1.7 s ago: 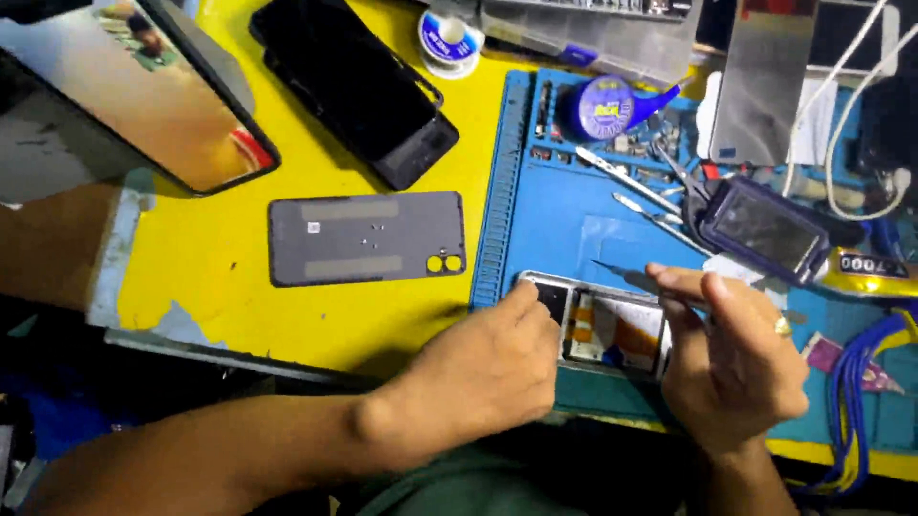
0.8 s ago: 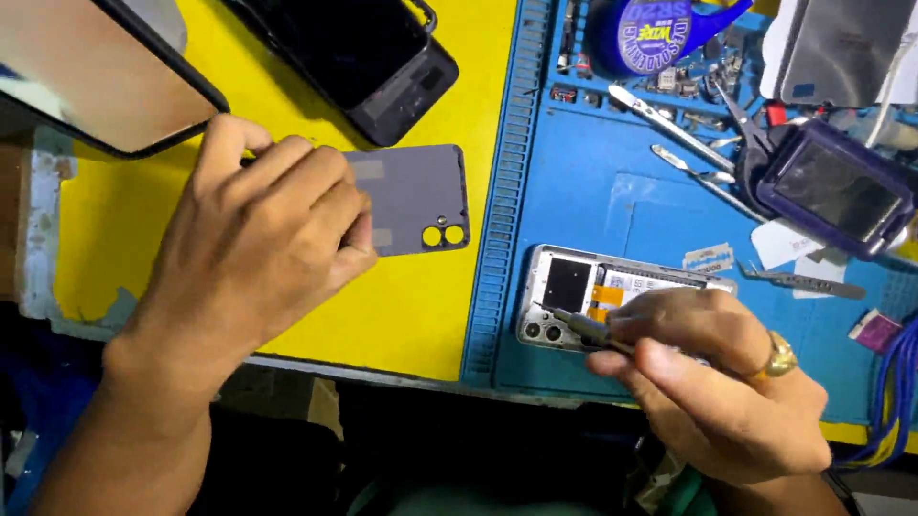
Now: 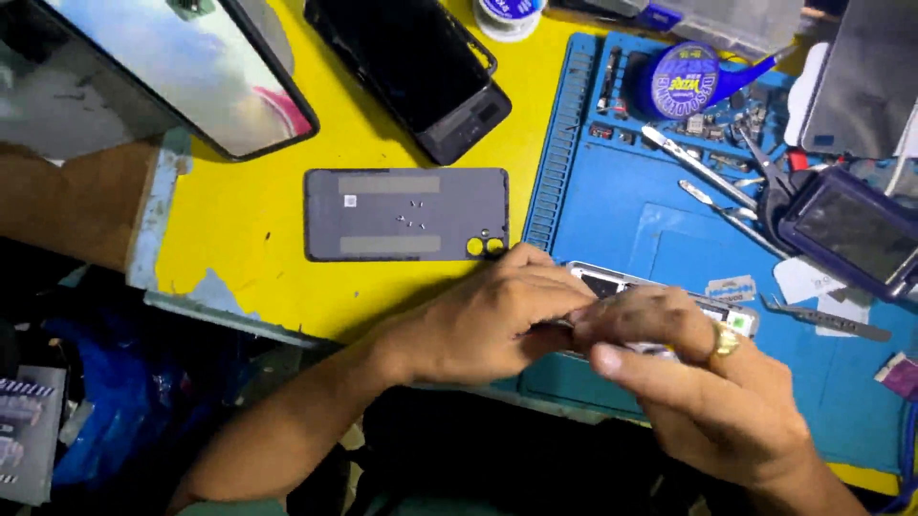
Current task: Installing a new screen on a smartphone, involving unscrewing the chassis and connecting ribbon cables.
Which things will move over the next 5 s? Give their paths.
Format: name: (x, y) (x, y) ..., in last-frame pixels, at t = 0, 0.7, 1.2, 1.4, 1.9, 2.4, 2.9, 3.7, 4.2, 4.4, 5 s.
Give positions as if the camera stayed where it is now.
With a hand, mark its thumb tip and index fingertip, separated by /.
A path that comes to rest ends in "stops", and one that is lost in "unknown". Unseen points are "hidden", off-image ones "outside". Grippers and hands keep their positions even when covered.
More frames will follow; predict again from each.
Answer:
grey precision screwdriver: (631, 344) (631, 336) (645, 341) (636, 333) (646, 342) (715, 328) (670, 305) (684, 315) (678, 327) (679, 313) (684, 318)
left hand: (592, 345)/(585, 335) (604, 332)/(591, 312) (612, 331)/(609, 292) (609, 330)/(592, 307) (565, 292)/(548, 315) (581, 286)/(564, 314) (437, 211)/(419, 230) (581, 295)/(615, 298) (613, 315)/(607, 293) (574, 306)/(597, 305) (602, 307)/(606, 279)
right hand: (605, 360)/(598, 344) (596, 348)/(592, 342) (624, 352)/(617, 334) (591, 399)/(606, 337) (628, 372)/(662, 349) (723, 342)/(782, 301) (697, 328)/(721, 287) (679, 326)/(640, 307) (677, 328)/(631, 320) (646, 334)/(638, 316) (678, 321)/(645, 311)

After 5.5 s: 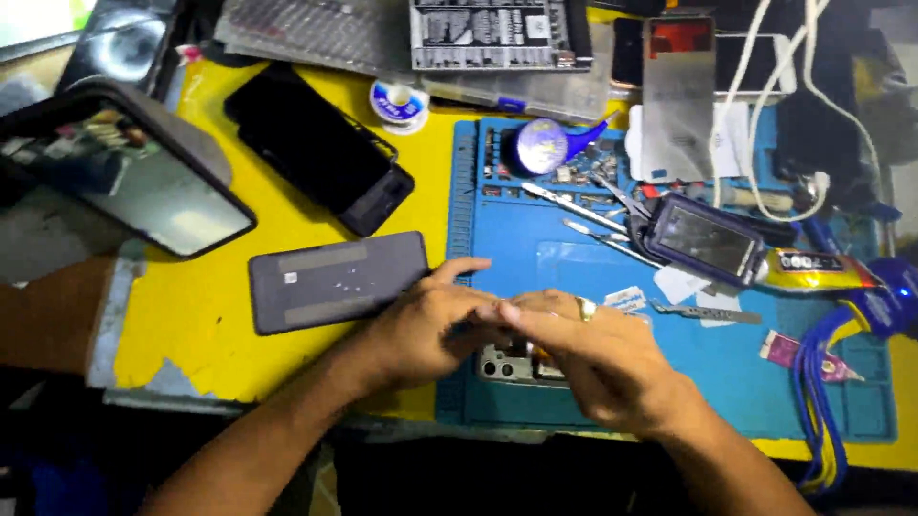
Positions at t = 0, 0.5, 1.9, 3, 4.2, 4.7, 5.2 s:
grey precision screwdriver: (514, 321) (512, 335) (530, 311) (532, 309) hidden hidden hidden
left hand: (506, 341)/(515, 337) (482, 314)/(466, 337) (366, 276)/(355, 282) (481, 314)/(497, 305) (476, 311)/(484, 327) (488, 326)/(490, 311) (477, 337)/(489, 307)
right hand: (540, 342)/(505, 317) (535, 344)/(516, 323) (558, 325)/(562, 285) (533, 325)/(523, 304) (546, 321)/(485, 309) (527, 340)/(491, 322) (550, 355)/(512, 310)

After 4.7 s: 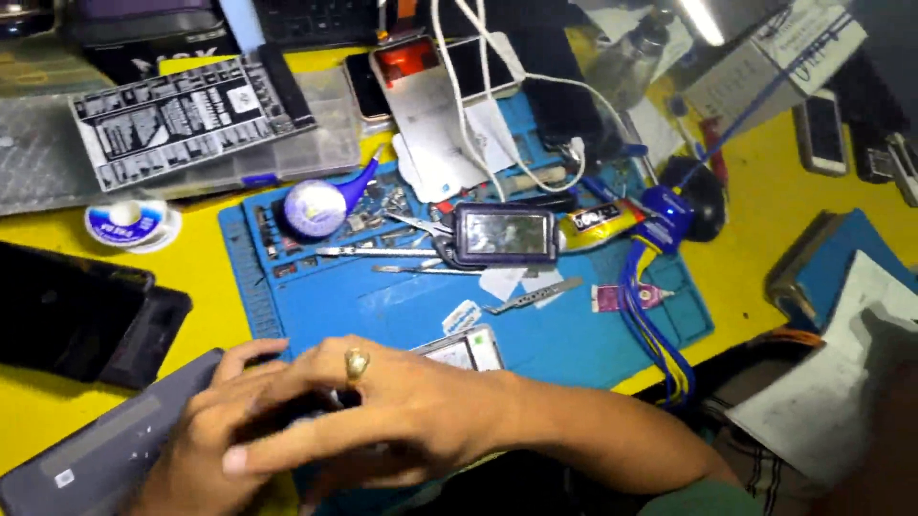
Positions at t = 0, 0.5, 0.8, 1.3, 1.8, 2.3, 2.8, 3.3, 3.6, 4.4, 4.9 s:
grey precision screwdriver: hidden hidden hidden (482, 317) (423, 363) (538, 402) (492, 416) (552, 372) (550, 381) (465, 297) (447, 309)
left hand: (316, 417)/(312, 401) (320, 427)/(322, 389) (311, 407)/(314, 425) (223, 409)/(203, 419) (200, 424)/(194, 420) (304, 393)/(300, 434) (369, 456)/(366, 463) (367, 442)/(371, 442) (368, 436)/(367, 446) (336, 459)/(329, 457) (348, 453)/(341, 450)
right hand: (312, 447)/(247, 460) (340, 451)/(273, 431) (400, 386)/(341, 385) (439, 322)/(433, 288) (410, 372)/(389, 344) (523, 392)/(514, 399) (485, 423)/(482, 394) (547, 380)/(567, 354) (539, 390)/(557, 362) (459, 296)/(442, 277) (535, 301)/(532, 279)

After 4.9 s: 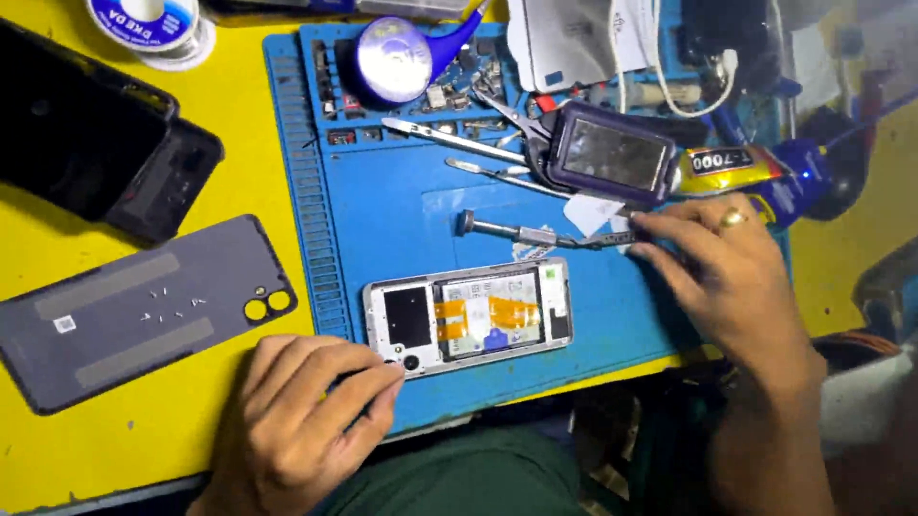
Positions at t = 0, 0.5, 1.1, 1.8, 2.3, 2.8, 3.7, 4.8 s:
curved metal tweezers: (617, 239) (657, 256) (695, 310) (452, 328) (450, 335) (451, 340) (446, 313) (651, 195)
left hand: (400, 377)/(394, 373) (399, 374)/(396, 369) (398, 377)/(392, 370) (353, 367)/(356, 356) (347, 362)/(354, 358) (351, 362)/(355, 358) (369, 353)/(359, 356) (478, 376)/(478, 289)
right hand: (634, 249)/(641, 222) (666, 278)/(674, 248) (678, 308)/(691, 297) (444, 329)/(436, 335) (438, 325)/(432, 342) (435, 333)/(427, 351) (433, 327)/(435, 320) (523, 237)/(525, 220)

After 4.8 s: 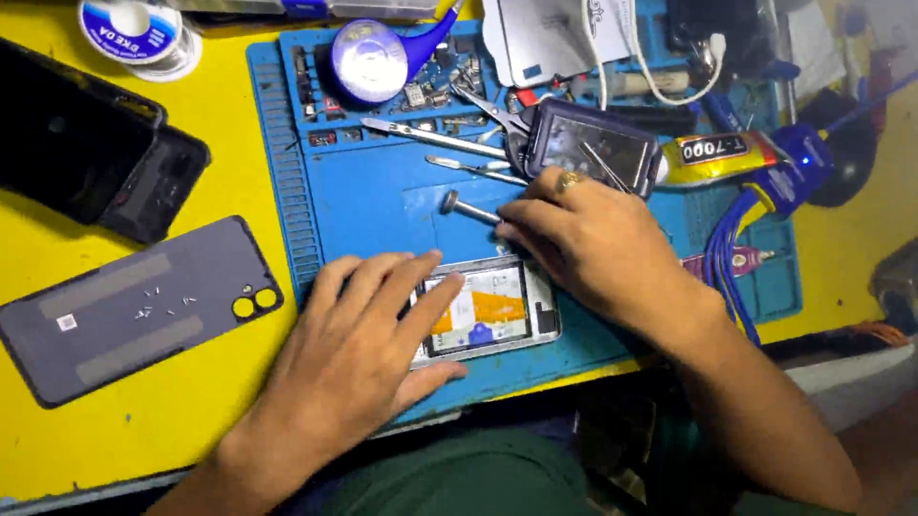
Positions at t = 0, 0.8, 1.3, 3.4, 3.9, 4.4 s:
grey precision screwdriver: (498, 221) (612, 331) (601, 324) (548, 291) hidden hidden
opened silver smartphone with exposed battery: (459, 315) (451, 354) (433, 356) (434, 345) stops
left hand: (460, 370)/(455, 282) (485, 297)/(475, 310) (516, 284)/(495, 303) outside/(458, 450) (508, 361)/(484, 353) (505, 306)/(540, 311)
right hand: (502, 230)/(505, 213) (583, 341)/(670, 299) (579, 335)/(635, 298) (542, 313)/(563, 296) (583, 320)/(561, 305) (624, 331)/(580, 322)

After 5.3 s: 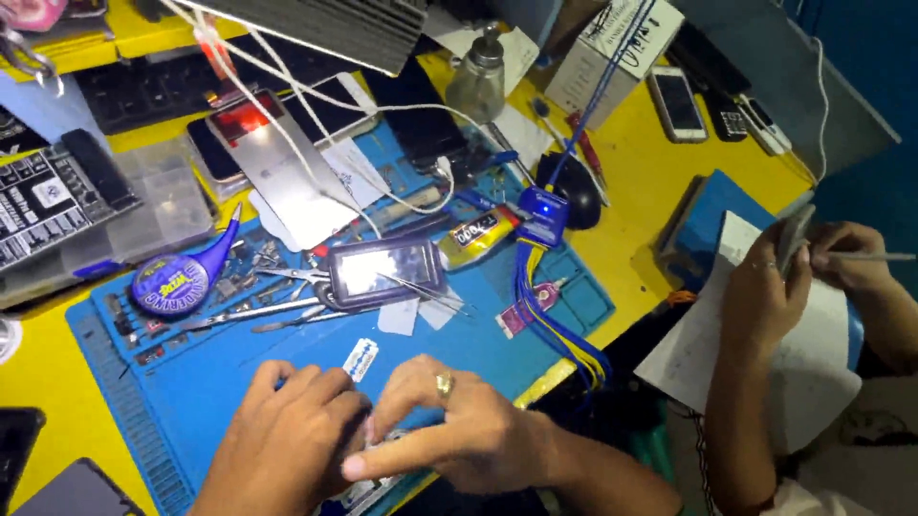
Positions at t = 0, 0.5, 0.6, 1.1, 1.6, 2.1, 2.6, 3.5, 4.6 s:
grey precision screwdriver: hidden hidden hidden hidden (400, 391) (366, 412) (348, 436) (292, 458) (314, 446)
left hand: (357, 427)/(352, 425) (357, 405)/(353, 420) (369, 410)/(359, 421) (378, 408)/(375, 421) (243, 456)/(244, 454) outside outside (328, 462)/(342, 417) (327, 439)/(330, 444)
right hand: (393, 439)/(355, 462) (438, 388)/(410, 375) (428, 385)/(401, 369) (415, 383)/(402, 356) (401, 414)/(402, 363) (390, 412)/(372, 381) (366, 447)/(349, 429) (327, 453)/(295, 453) (335, 489)/(310, 468)

